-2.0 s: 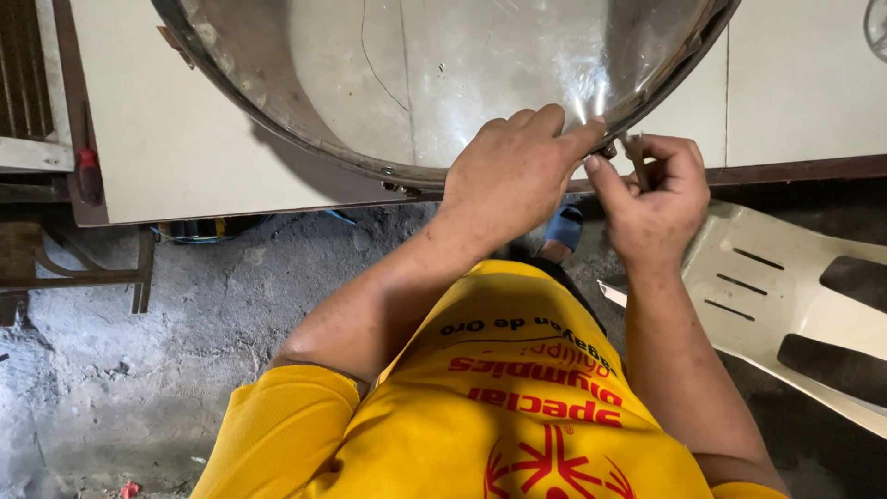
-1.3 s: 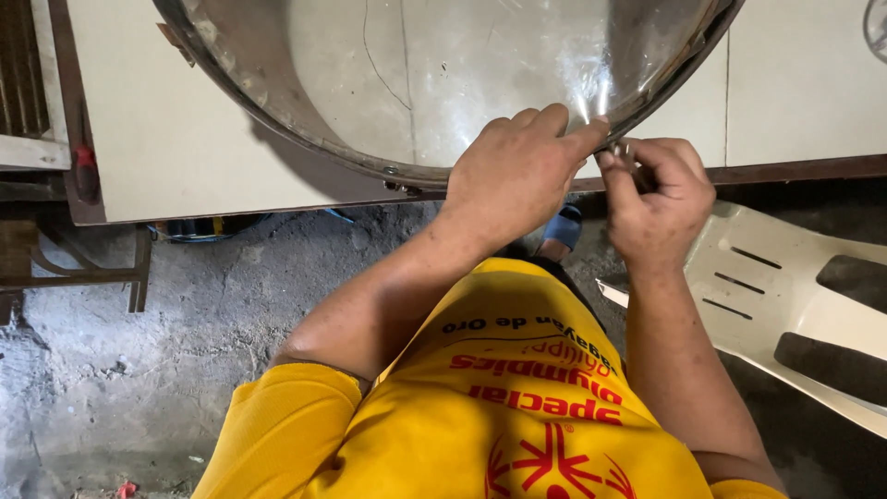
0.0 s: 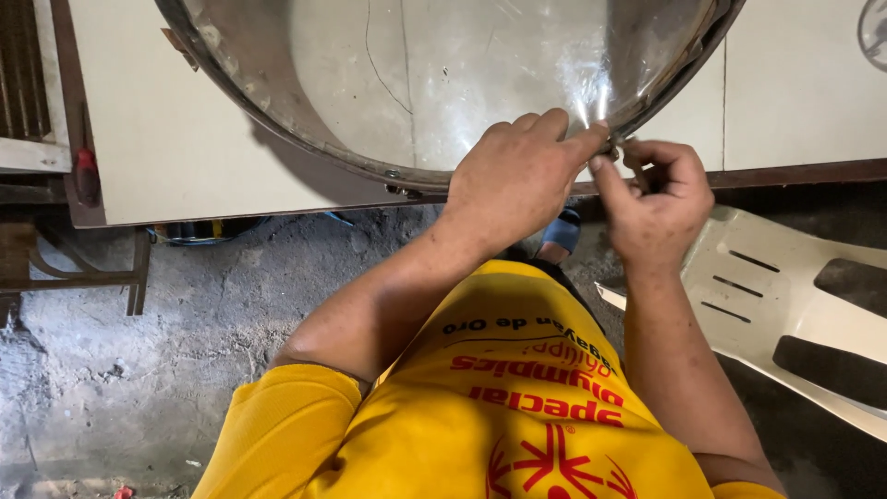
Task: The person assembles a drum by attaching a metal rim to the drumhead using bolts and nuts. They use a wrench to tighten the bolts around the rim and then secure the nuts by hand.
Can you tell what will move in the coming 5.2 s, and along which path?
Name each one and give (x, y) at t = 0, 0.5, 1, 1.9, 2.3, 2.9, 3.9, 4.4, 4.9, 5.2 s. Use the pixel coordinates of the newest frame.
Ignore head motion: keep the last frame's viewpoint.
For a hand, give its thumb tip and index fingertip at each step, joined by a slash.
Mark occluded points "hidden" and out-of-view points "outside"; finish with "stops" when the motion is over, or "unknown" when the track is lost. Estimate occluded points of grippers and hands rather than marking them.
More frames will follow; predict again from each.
small steel wrench: (638, 172) (639, 169) (632, 174) (636, 167) (632, 171) (633, 168) (633, 170) (677, 155) (687, 120) (640, 120)
left hand: (570, 177)/(599, 127) (568, 170)/(599, 127) (568, 168)/(598, 129) (569, 167)/(599, 128) (569, 167)/(600, 128) (569, 167)/(599, 127) (553, 166)/(595, 134) (552, 161)/(596, 128) (551, 169)/(590, 123) (548, 156)/(574, 132)
right hand: (603, 156)/(631, 149) (610, 163)/(637, 148) (612, 169)/(634, 140) (611, 157)/(629, 166) (615, 159)/(623, 146) (614, 155)/(626, 160) (614, 159)/(626, 161) (669, 190)/(685, 160) (726, 124)/(713, 100) (734, 112)/(711, 139)

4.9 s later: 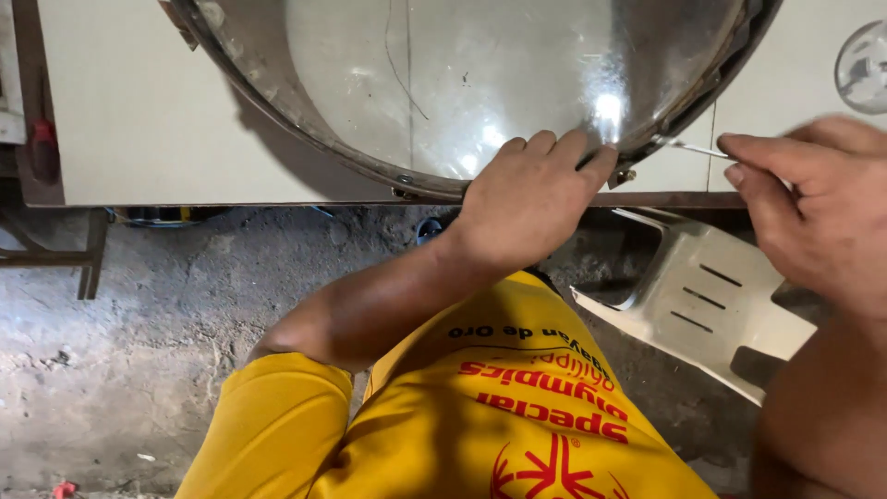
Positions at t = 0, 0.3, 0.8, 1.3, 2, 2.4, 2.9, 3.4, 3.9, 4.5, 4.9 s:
small steel wrench: (700, 150) (654, 145) (654, 146) (654, 148) (665, 141) (659, 145) (651, 150) (644, 155) hidden hidden hidden
left hand: (564, 186)/(606, 144) (563, 174)/(589, 151) (571, 185)/(582, 162) (553, 178)/(585, 160) (553, 180)/(584, 165) (553, 182)/(571, 180) (559, 177)/(573, 172) (557, 175)/(581, 159) (555, 174)/(577, 175) stops
right hand: (737, 158)/(727, 133) (744, 147)/(723, 171) (695, 161)/(679, 171) (713, 120)/(685, 135) (726, 145)/(702, 151) (724, 153)/(710, 183) (707, 176)/(694, 184) (700, 167)/(703, 179) (699, 141)/(713, 167) (693, 155)/(695, 172) (700, 158)/(701, 172)

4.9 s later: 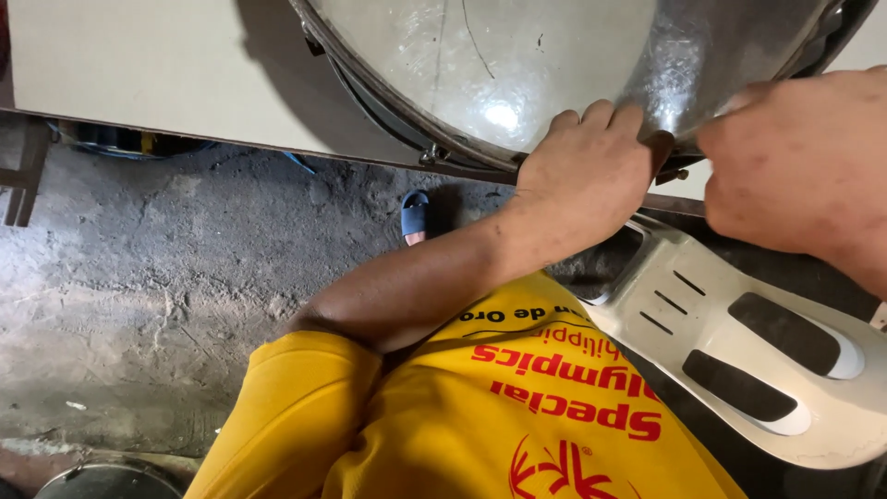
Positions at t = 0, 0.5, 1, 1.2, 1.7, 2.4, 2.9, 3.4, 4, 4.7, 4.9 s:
small steel wrench: hidden (713, 152) (729, 140) (737, 140) (749, 119) (725, 144) (728, 139) (700, 146) (733, 144) (733, 126) (729, 128)
left hand: (627, 163)/(632, 155) (618, 164)/(646, 148) (620, 168)/(642, 149) (619, 161)/(644, 142) (624, 158)/(654, 141) (614, 158)/(638, 149) (630, 160)/(634, 149) (618, 158)/(634, 153) (617, 158)/(642, 145) (610, 153)/(661, 131) (612, 153)/(658, 132)
right hand: (751, 164)/(748, 178) (775, 146)/(781, 168) (753, 124)/(740, 116) (750, 131)/(743, 115) (789, 102)/(782, 72) (810, 169)/(794, 191) (803, 181)/(785, 179) (804, 191)/(777, 199) (768, 133)/(765, 140) (757, 114)/(760, 99) (757, 115)/(751, 94)

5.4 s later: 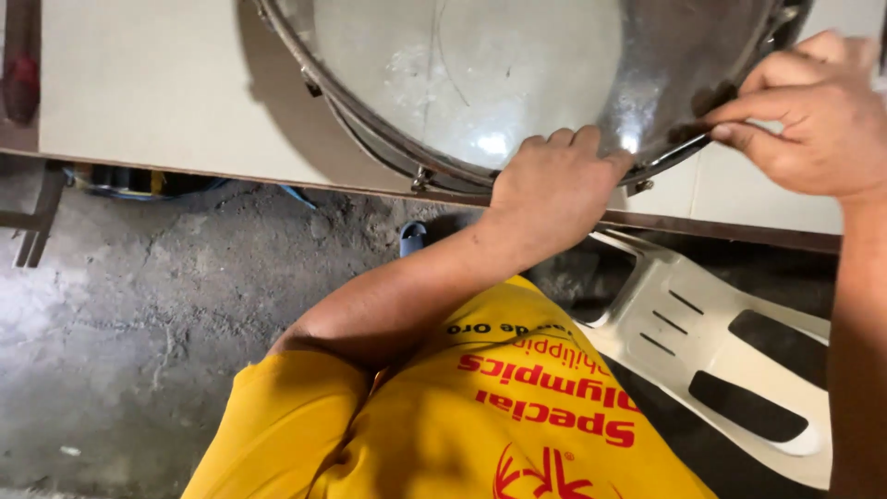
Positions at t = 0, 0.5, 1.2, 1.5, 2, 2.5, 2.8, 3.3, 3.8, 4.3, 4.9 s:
small steel wrench: (685, 144) (682, 146) (686, 142) (688, 144) (701, 153) (689, 159) (682, 163) (691, 150) (714, 134) (690, 141) (659, 129)
left hand: (595, 173)/(613, 159) (578, 179)/(617, 163) (583, 175)/(621, 158) (578, 181)/(622, 154) (579, 179)/(612, 156) (580, 179)/(590, 179) (578, 178)/(616, 154) (577, 180)/(619, 159) (579, 177)/(618, 160) (706, 160)/(709, 139) (663, 137)/(671, 124)
right hand: (708, 128)/(708, 115) (702, 138)/(701, 121) (718, 135)/(720, 114) (722, 132)/(725, 110) (740, 118)/(717, 141) (691, 147)/(704, 179) (754, 144)/(735, 172) (716, 137)/(729, 123) (760, 103)/(734, 120) (741, 114)/(736, 134) (704, 241)/(719, 212)

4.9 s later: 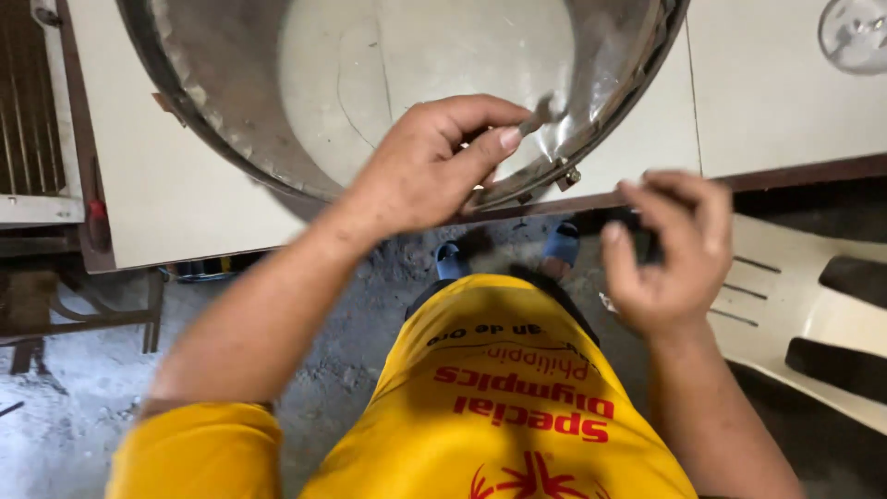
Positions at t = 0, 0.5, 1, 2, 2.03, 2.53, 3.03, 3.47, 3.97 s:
small steel wrench: (516, 133) hidden hidden (588, 143) (590, 142) hidden hidden hidden (607, 111)
small metal bolt with nut: (571, 175) (571, 175) (581, 169) (601, 156) (603, 156) (595, 158) (588, 160) (606, 154) (596, 161)
left hand: (513, 141)/(533, 122) (501, 159)/(512, 172) (587, 170)/(578, 194) (551, 201)/(554, 182) (552, 199)/(555, 180) (602, 155)/(590, 178) (653, 120)/(635, 95) (791, 0)/(704, 30) outside/(690, 11)
right hand: (618, 222)/(626, 188) (652, 168)/(649, 143) (651, 166)/(639, 142) (606, 172)/(605, 154) (602, 173)/(604, 155) (608, 172)/(630, 206) (591, 166)/(595, 163) (594, 167)/(602, 163) (598, 164)/(602, 161)

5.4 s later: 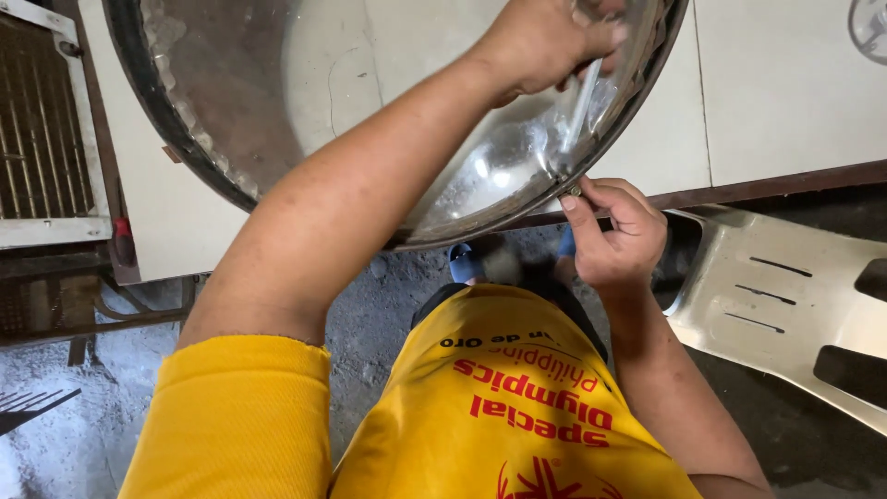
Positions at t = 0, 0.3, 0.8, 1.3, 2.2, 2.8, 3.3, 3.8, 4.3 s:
small steel wrench: (585, 97) (591, 98) (520, 166) (517, 202) (585, 125) (583, 145) (526, 155) (468, 160) (473, 155)
left hand: (621, 35)/(610, 28) (642, 8)/(617, 48) (503, 155)/(485, 145) (505, 239)/(486, 242) (599, 114)/(573, 102) (604, 65)/(615, 68) (534, 139)/(507, 134) (535, 169)/(565, 159) (541, 173)/(565, 174)

